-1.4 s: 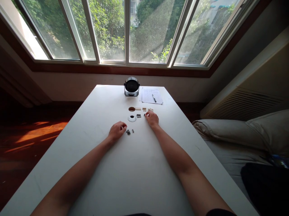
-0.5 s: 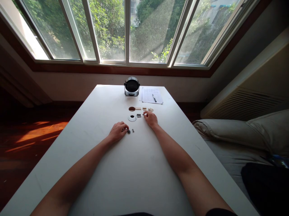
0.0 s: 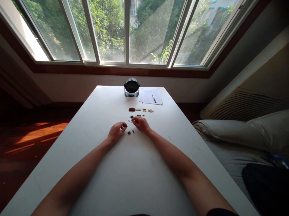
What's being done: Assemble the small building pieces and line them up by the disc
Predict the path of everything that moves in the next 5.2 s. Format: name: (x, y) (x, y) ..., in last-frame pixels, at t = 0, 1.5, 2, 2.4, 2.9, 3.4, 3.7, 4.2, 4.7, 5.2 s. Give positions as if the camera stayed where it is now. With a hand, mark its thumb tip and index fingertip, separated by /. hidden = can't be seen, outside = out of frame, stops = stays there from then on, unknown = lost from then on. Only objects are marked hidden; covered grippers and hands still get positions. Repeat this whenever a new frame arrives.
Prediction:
right hand: (134, 121)/(132, 121) (128, 126)/(128, 126) stops

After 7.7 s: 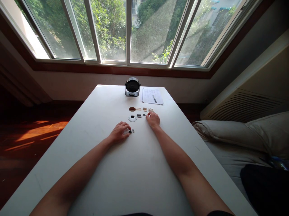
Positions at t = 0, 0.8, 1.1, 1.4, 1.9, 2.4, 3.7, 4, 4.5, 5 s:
narrow gray building piece: (133, 131) (126, 127) (125, 127) (125, 127) (128, 125) stops
left hand: (129, 134)/(131, 131) (125, 127)/(128, 126) stops
right hand: (147, 116)/(148, 116) (136, 121)/(135, 121) (132, 126)/(131, 126) (131, 126)/(130, 126) (129, 126)/(129, 127) (129, 126)/(130, 127) stops

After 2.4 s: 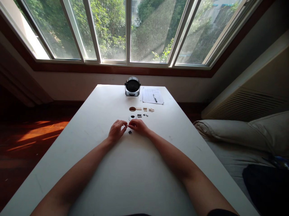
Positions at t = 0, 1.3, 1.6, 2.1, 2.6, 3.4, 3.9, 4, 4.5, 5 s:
narrow gray building piece: (128, 125) (127, 124) (127, 124) (127, 124) (128, 125) (127, 125) (128, 124) (131, 121) (146, 116) (147, 116)
left hand: (126, 126)/(127, 126) (125, 126)/(126, 125) (125, 126)/(126, 126) (126, 126)/(127, 126) (126, 127)/(127, 126) (126, 127)/(127, 126) (125, 126)/(126, 126) (125, 126)/(126, 126) (118, 130)/(122, 129) (117, 131)/(122, 132)
right hand: (129, 126)/(130, 127) (129, 125)/(129, 126) (129, 126)/(129, 126) (129, 126)/(129, 126) (129, 126)/(129, 125) (129, 126)/(129, 126) (130, 125)/(130, 125) (133, 121)/(134, 122) (147, 115)/(148, 116) (147, 116)/(148, 116)

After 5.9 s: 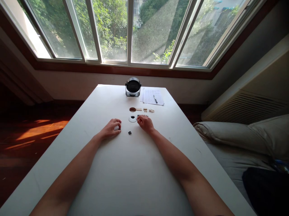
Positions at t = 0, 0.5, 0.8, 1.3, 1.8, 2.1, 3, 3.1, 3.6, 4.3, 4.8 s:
dark square building piece: (119, 129) (121, 128) (121, 128) (126, 125) stops
left hand: (120, 131)/(121, 130) (120, 130)/(121, 128) (120, 129)/(122, 128) (125, 127)/(126, 125) (126, 127)/(127, 125) (126, 125)/(127, 126) stops
right hand: (139, 119)/(138, 121) (135, 122)/(134, 123) (135, 122)/(134, 124) (128, 125)/(128, 126) stops

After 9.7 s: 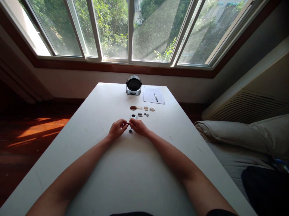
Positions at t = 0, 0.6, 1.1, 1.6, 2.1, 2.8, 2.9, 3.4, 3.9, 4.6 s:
dark square building piece: (129, 124) (129, 124) (127, 124) (127, 123) (129, 123) (129, 121) (135, 117) (145, 115) stops
left hand: (128, 125)/(127, 125) (128, 126)/(128, 126) (126, 125)/(127, 125) (126, 125)/(126, 124) (127, 125)/(128, 125) (127, 124)/(127, 125) (127, 125)/(128, 126) (128, 132)/(131, 131) (128, 130)/(131, 128) (128, 129)/(129, 126)
right hand: (130, 124)/(131, 126) (129, 124)/(131, 127) (130, 125)/(128, 125) (130, 124)/(130, 125) (130, 124)/(131, 127) (133, 123)/(132, 122) (137, 119)/(136, 119) (146, 117)/(147, 116) (137, 122)/(137, 122) (134, 124)/(133, 125)

